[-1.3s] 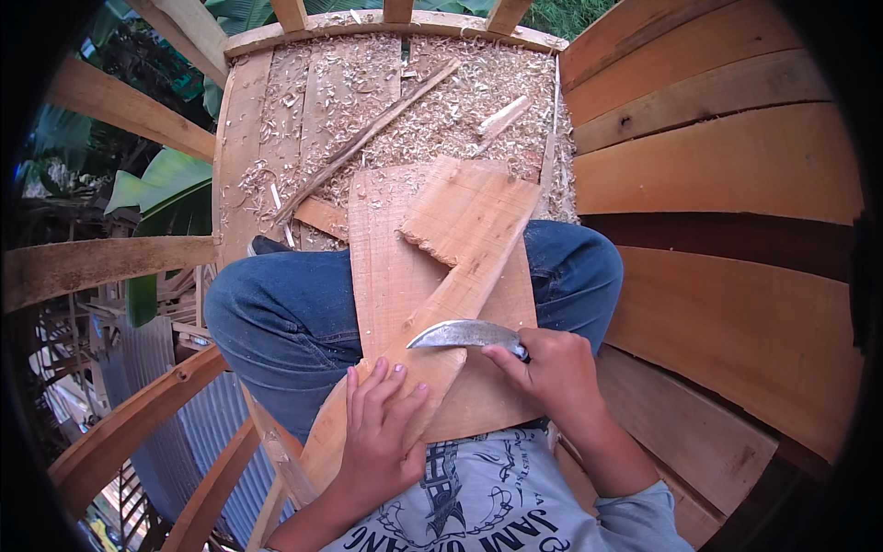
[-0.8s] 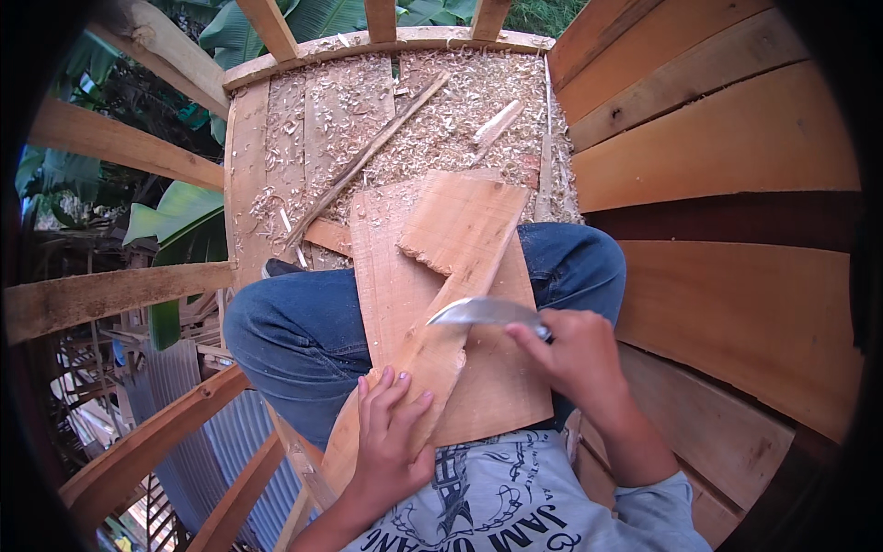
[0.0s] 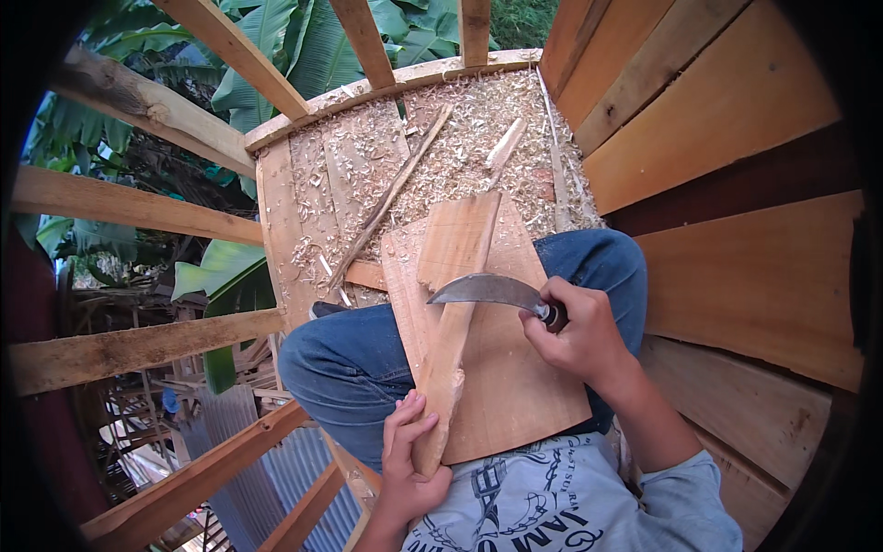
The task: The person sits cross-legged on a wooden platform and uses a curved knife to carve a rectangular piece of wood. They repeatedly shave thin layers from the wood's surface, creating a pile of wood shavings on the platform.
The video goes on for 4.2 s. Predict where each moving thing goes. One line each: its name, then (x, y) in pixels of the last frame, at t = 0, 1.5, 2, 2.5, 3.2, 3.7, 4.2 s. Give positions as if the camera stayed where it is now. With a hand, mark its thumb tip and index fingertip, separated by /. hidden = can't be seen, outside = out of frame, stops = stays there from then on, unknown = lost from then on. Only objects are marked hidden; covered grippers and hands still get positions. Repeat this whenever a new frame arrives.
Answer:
curved knife with dark handle: (513, 293) (511, 283) (487, 329) (525, 255) (498, 324) (558, 201) (505, 142)
long notched wood piece: (451, 328) (457, 329) (455, 329) (468, 336) (472, 329) (474, 336) (424, 324)
left hand: (436, 465)/(435, 418) (441, 464)/(442, 419) (444, 464)/(439, 420) (453, 462)/(451, 422) (455, 463)/(449, 422) (454, 465)/(448, 424) (407, 462)/(397, 411)
right hand: (527, 313)/(542, 308) (527, 309)/(536, 294) (512, 340)/(526, 330) (535, 294)/(559, 292) (527, 307)/(544, 304) (571, 227)/(580, 241) (498, 168)/(503, 180)

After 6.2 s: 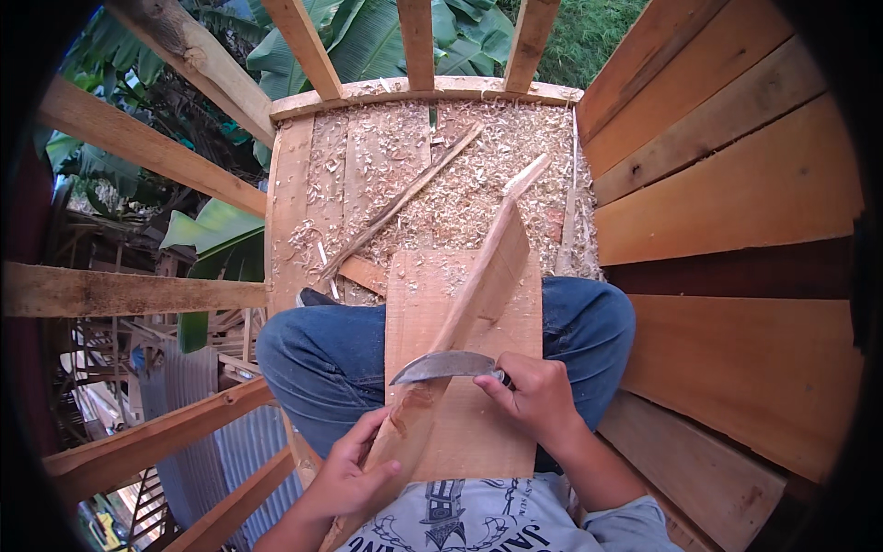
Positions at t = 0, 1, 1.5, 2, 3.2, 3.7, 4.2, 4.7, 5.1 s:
curved knife with dark handle: (469, 364) (545, 259) (570, 271) (493, 330) (490, 349) (474, 372) (504, 333) (561, 298) (533, 293)
long notched wood piece: (444, 351) (442, 353) (472, 357) (456, 351) (454, 341) (461, 349) (463, 346) (465, 352) (477, 342)
left hand: (402, 465)/(399, 407) (399, 466)/(395, 411) (423, 480)/(418, 423) (413, 475)/(407, 419) (410, 477)/(399, 418) (417, 480)/(408, 422) (415, 476)/(409, 418) (414, 477)/(409, 420) (427, 479)/(419, 423)
right hand: (479, 372)/(515, 377) (542, 285)/(563, 312) (562, 307)/(587, 328) (516, 328)/(553, 342) (487, 366)/(529, 368) (483, 381)/(529, 380) (504, 349)/(549, 358) (552, 325)/(579, 346) (523, 327)/(561, 345)

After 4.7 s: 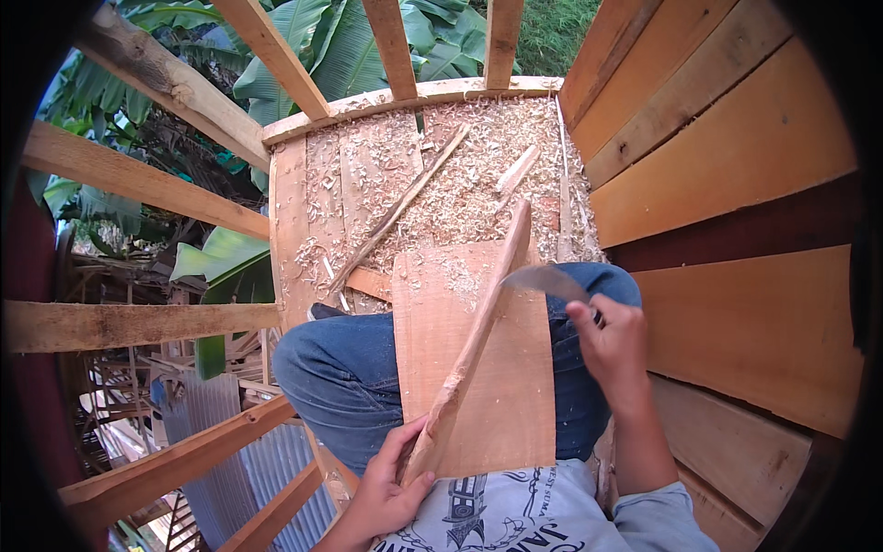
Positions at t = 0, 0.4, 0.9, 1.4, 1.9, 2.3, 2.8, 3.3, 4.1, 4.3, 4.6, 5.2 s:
curved knife with dark handle: (560, 284) (532, 283) (497, 362) (533, 290) (542, 268) (489, 339) (446, 348) (521, 221) (539, 232) (472, 324) (488, 296) (465, 307)
long notched wood piece: (472, 348) (483, 337) (481, 346) (484, 349) (483, 354) (464, 340) (454, 335) (440, 335) stops
left hand: (434, 476)/(424, 420) (446, 477)/(434, 422) (447, 470)/(447, 410) (455, 462)/(458, 404) (454, 468)/(456, 410) (434, 467)/(430, 409) (425, 459)/(413, 405) (409, 447)/(399, 400) (413, 448)/(404, 403) stops
right hand: (554, 312)/(585, 330) (526, 317)/(567, 331) (508, 363)/(551, 361) (534, 322)/(562, 331) (551, 298)/(570, 305) (498, 347)/(520, 342) (464, 350)/(497, 343) (512, 248)/(539, 271) (536, 252)/(569, 275) (480, 333)/(522, 337) (486, 312)/(534, 314) (483, 306)/(524, 313)

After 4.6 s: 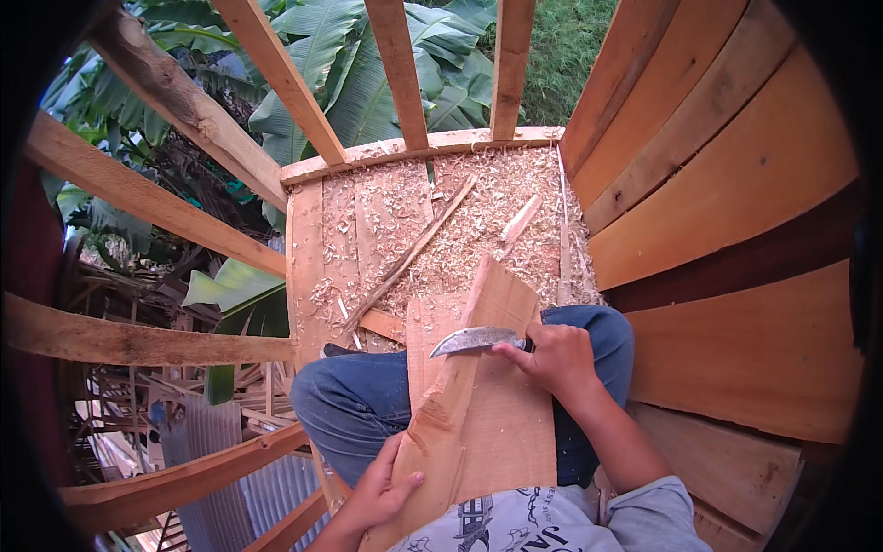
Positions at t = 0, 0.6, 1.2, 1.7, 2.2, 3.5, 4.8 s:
curved knife with dark handle: (494, 338) (473, 348) (517, 274) (552, 241) (491, 332) (531, 280) (503, 388)
long notched wood piece: (454, 379) (450, 379) (454, 380) (469, 374) (461, 364) (477, 362) (494, 375)
left hand: (425, 475)/(416, 433) (421, 476)/(413, 437) (425, 482)/(412, 441) (427, 484)/(416, 438) (424, 478)/(414, 433) (432, 482)/(424, 436) (448, 491)/(446, 447)
right hand: (492, 353)/(535, 354) (490, 347)/(527, 353) (517, 294)/(545, 311) (545, 260)/(572, 287) (491, 347)/(535, 341) (526, 295)/(564, 302) (521, 384)/(554, 384)

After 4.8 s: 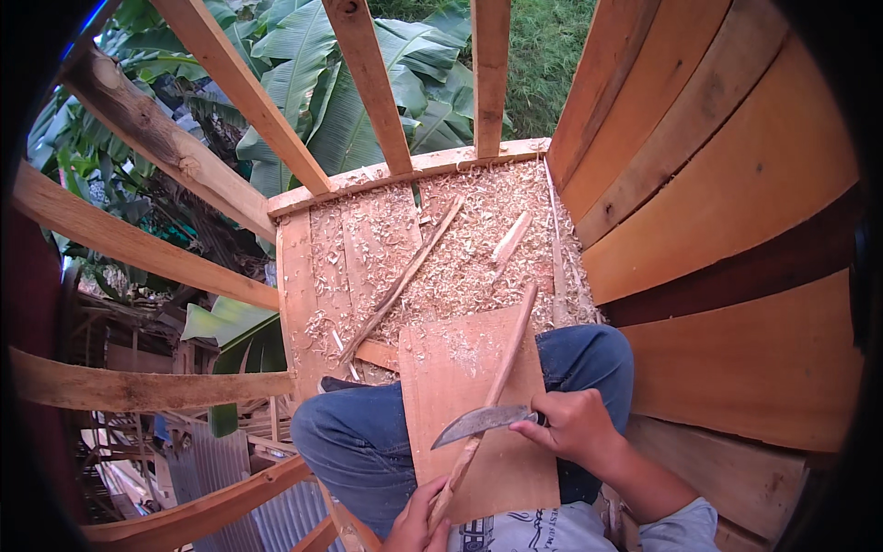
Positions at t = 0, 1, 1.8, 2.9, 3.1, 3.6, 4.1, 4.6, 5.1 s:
curved knife with dark handle: (498, 417) (528, 351) (493, 427) (540, 291) (559, 290) (555, 363) (493, 429) (531, 365) (517, 390)
long notched wood piece: (488, 406) (487, 405) (495, 399) (484, 402) (489, 402) (471, 400) (465, 417) (471, 421) (473, 426)
left hand: (450, 521)/(444, 480) (448, 521)/(446, 477) (445, 521)/(447, 475) (444, 520)/(442, 479) (444, 522)/(444, 480) (419, 519)/(424, 477) (432, 526)/(441, 485) (438, 529)/(444, 489) (441, 529)/(447, 489)
right hand: (516, 413)/(550, 409) (531, 376)/(564, 378) (517, 410)/(549, 393) (547, 319)/(564, 329) (564, 310)/(579, 330) (558, 379)/(573, 396) (513, 438)/(537, 432) (544, 377)/(572, 383) (518, 418)/(559, 415)

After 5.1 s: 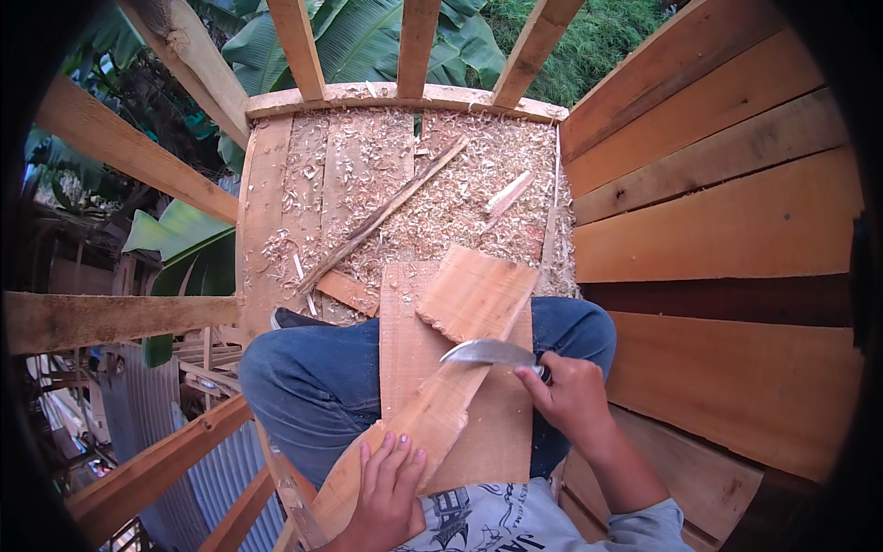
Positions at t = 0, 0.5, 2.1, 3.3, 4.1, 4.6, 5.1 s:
curved knife with dark handle: (506, 355) (471, 417) (465, 407) (578, 341) (608, 291) (520, 358) (546, 330)
right hand: (506, 385)/(544, 388) (487, 420)/(526, 414) (488, 402)/(524, 397) (572, 363)/(588, 386) (593, 314)/(617, 343) (518, 374)/(565, 381) (545, 344)/(588, 359)

